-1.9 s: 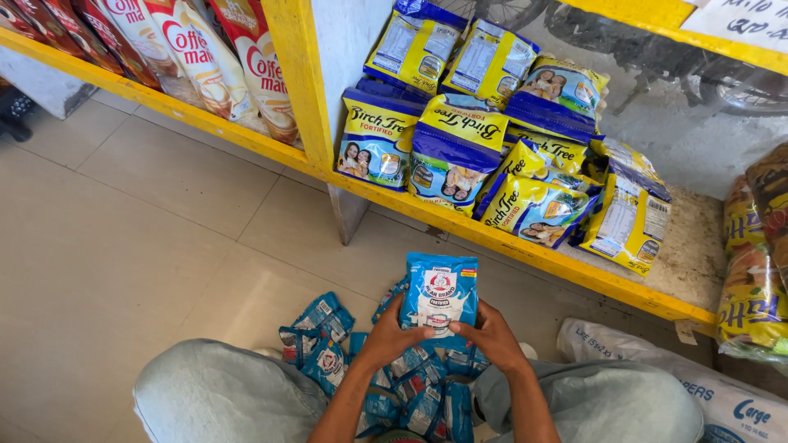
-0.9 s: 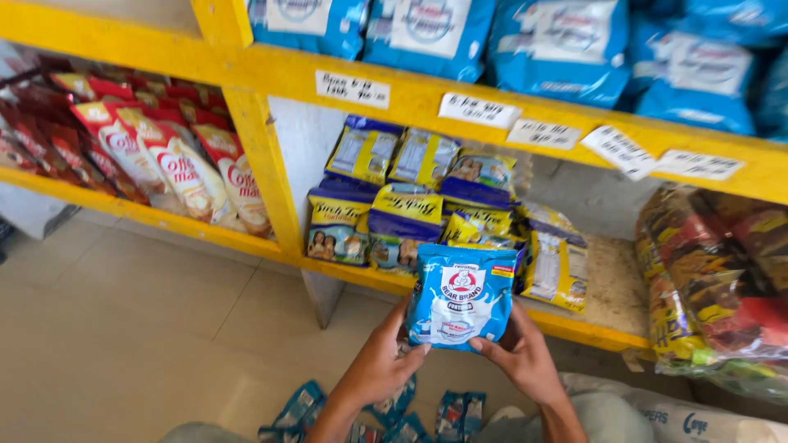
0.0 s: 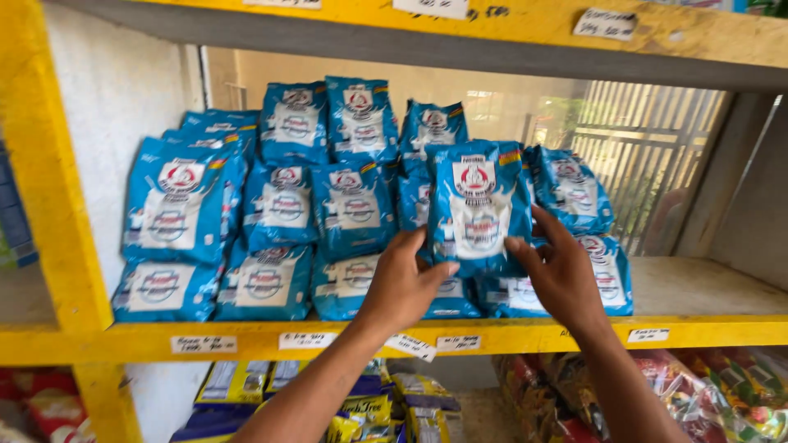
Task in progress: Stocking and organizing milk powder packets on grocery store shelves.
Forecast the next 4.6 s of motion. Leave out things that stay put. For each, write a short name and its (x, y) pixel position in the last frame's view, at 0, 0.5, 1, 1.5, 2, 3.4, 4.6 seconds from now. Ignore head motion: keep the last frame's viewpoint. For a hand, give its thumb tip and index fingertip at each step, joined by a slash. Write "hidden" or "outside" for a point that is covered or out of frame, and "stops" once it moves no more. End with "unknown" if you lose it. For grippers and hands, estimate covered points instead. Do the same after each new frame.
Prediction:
blue Bear Brand milk powder packet: (479, 207) (504, 111) (495, 97) (496, 125) (496, 125) hidden hidden
left hand: (457, 268)/(440, 229) (485, 145)/(472, 140) (479, 148)/(469, 145) (471, 155)/(466, 147) (402, 262)/(405, 253) outside outside
right hand: (511, 244)/(531, 210) (538, 127)/(539, 122) (473, 118)/(482, 99) (474, 132)/(482, 117) (418, 251)/(411, 237) outside outside

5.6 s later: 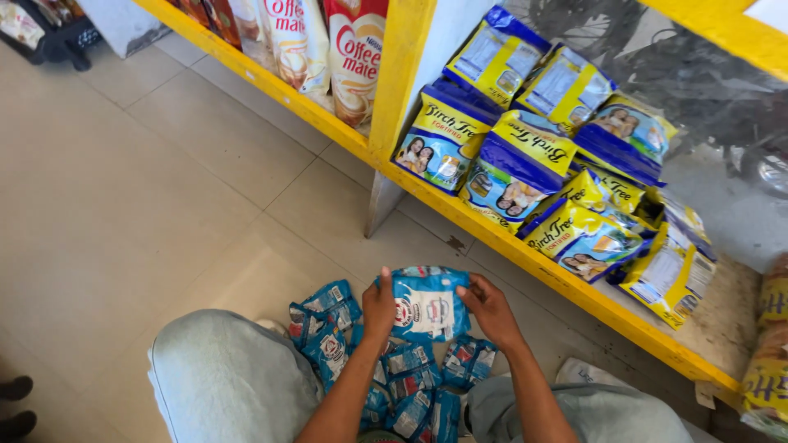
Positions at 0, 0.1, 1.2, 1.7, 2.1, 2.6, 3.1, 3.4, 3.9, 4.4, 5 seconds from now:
blue Bear Brand milk powder packet: (427, 304) (444, 305) (443, 328) (447, 316) (451, 316) (461, 314) (480, 300) (501, 295) (752, 274) outside outside
left hand: (380, 272)/(395, 293) (398, 270)/(409, 287) (444, 321)/(437, 307) (445, 310)/(446, 304) (446, 315)/(440, 285) (452, 318)/(449, 306) (457, 330)/(454, 294) (469, 321)/(467, 289) (603, 301)/(623, 224) outside outside
right hand: (464, 289)/(459, 279) (486, 290)/(474, 289) (451, 320)/(448, 318) (465, 306)/(467, 281) (472, 306)/(462, 304) (475, 305)/(471, 294) (481, 324)/(480, 302) (492, 331)/(504, 292) (673, 327)/(708, 277) outside outside

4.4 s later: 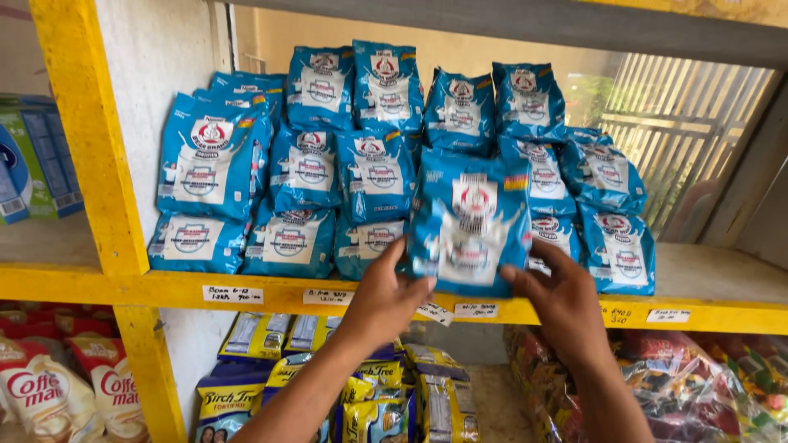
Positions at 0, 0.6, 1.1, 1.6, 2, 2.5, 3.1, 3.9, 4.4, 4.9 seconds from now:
blue Bear Brand milk powder packet: (472, 224) (404, 122) (408, 123) (412, 124) (412, 124) hidden hidden hidden hidden hidden
left hand: (434, 280)/(430, 245) (378, 146)/(373, 125) (399, 162)/(389, 153) (385, 210)/(378, 190) (370, 294)/(368, 276) outside outside outside outside outside
right hand: (504, 274)/(515, 247) (431, 149)/(438, 127) (439, 170)/(444, 139) (422, 212)/(422, 201) (395, 294)/(390, 279) outside outside outside outside outside

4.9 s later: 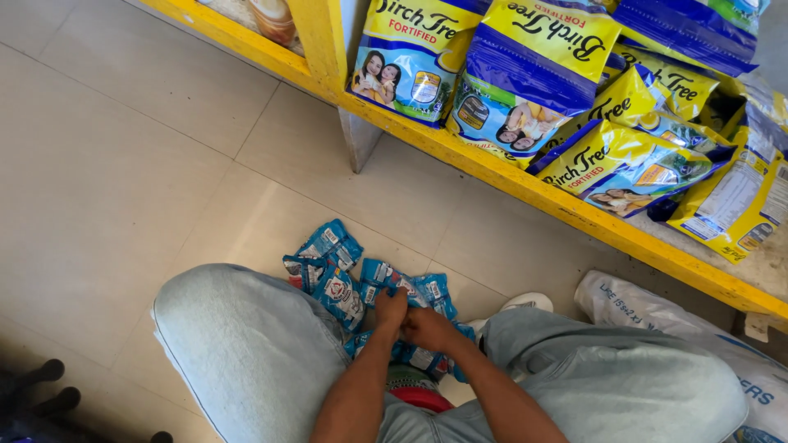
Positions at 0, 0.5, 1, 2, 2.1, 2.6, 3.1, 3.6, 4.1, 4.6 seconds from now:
blue Bear Brand milk powder packet: (428, 298) (412, 259) (410, 266) (400, 260) (399, 261) (391, 259) (395, 262) (400, 275) (414, 299) (437, 285)
left hand: (405, 286)/(402, 289) (382, 269)/(387, 252) (365, 255)/(378, 259) (350, 250)/(363, 246) (350, 248)/(363, 245) (340, 246)/(356, 240) (344, 248)/(359, 244) (349, 238)/(360, 242) (403, 291)/(409, 288) (415, 317)/(397, 257)
right hand: (408, 331)/(407, 327) (447, 269)/(439, 268) (451, 267)/(438, 287) (431, 287)/(428, 284) (427, 295)/(425, 289) (418, 292)/(403, 289) (428, 280)/(425, 279) (437, 307)/(442, 307) (431, 319)/(459, 254) (441, 303)/(444, 282)

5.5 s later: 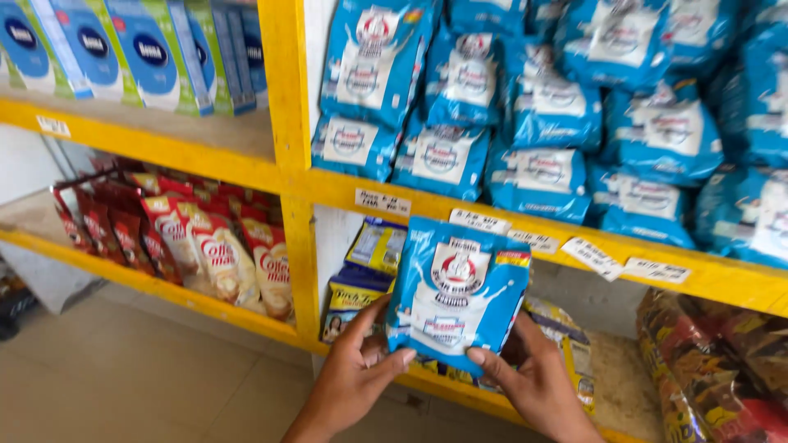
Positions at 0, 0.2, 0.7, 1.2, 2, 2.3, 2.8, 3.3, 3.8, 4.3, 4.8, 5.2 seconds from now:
blue Bear Brand milk powder packet: (458, 293) (480, 208) outside outside outside outside outside hidden hidden hidden hidden hidden
left hand: (410, 356)/(397, 297) (423, 275)/(406, 225) (419, 28)/(416, 30) outside outside (377, 14)/(373, 3) (364, 139)/(365, 130) (338, 421)/(340, 416) outside outside outside outside
right hand: (470, 349)/(481, 313) (496, 274)/(500, 249) outside/(496, 13) outside outside (431, 2)/(433, 6) (401, 127)/(405, 121) (384, 373)/(380, 364) outside outside outside outside

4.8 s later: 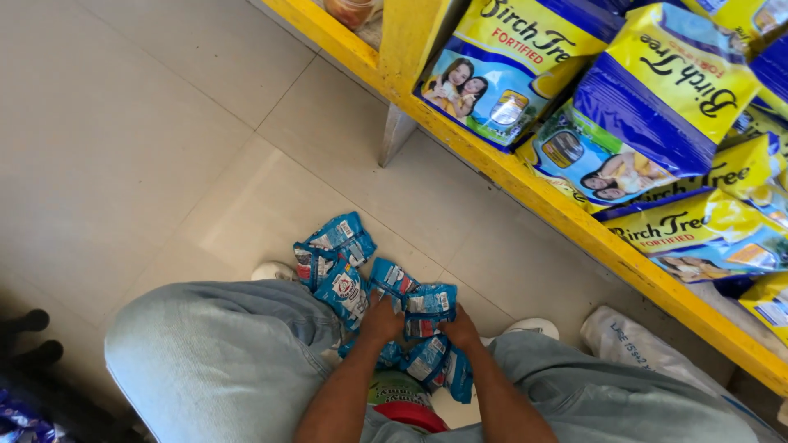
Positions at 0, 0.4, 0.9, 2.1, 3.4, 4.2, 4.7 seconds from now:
blue Bear Brand milk powder packet: (428, 310) (417, 303) (422, 308) (503, 381) (555, 349) (560, 318) outside
left hand: (401, 316)/(386, 297) (402, 320)/(398, 312) (406, 309)/(398, 324) (499, 359)/(496, 343) (505, 385)/(502, 330) (499, 349)/(497, 297) (599, 363)/(627, 249)
right hand: (437, 324)/(451, 303) (424, 320)/(444, 301) (424, 317)/(437, 302) (516, 348)/(508, 341) (555, 340)/(548, 314) (525, 346)/(535, 309) (649, 366)/(691, 294)

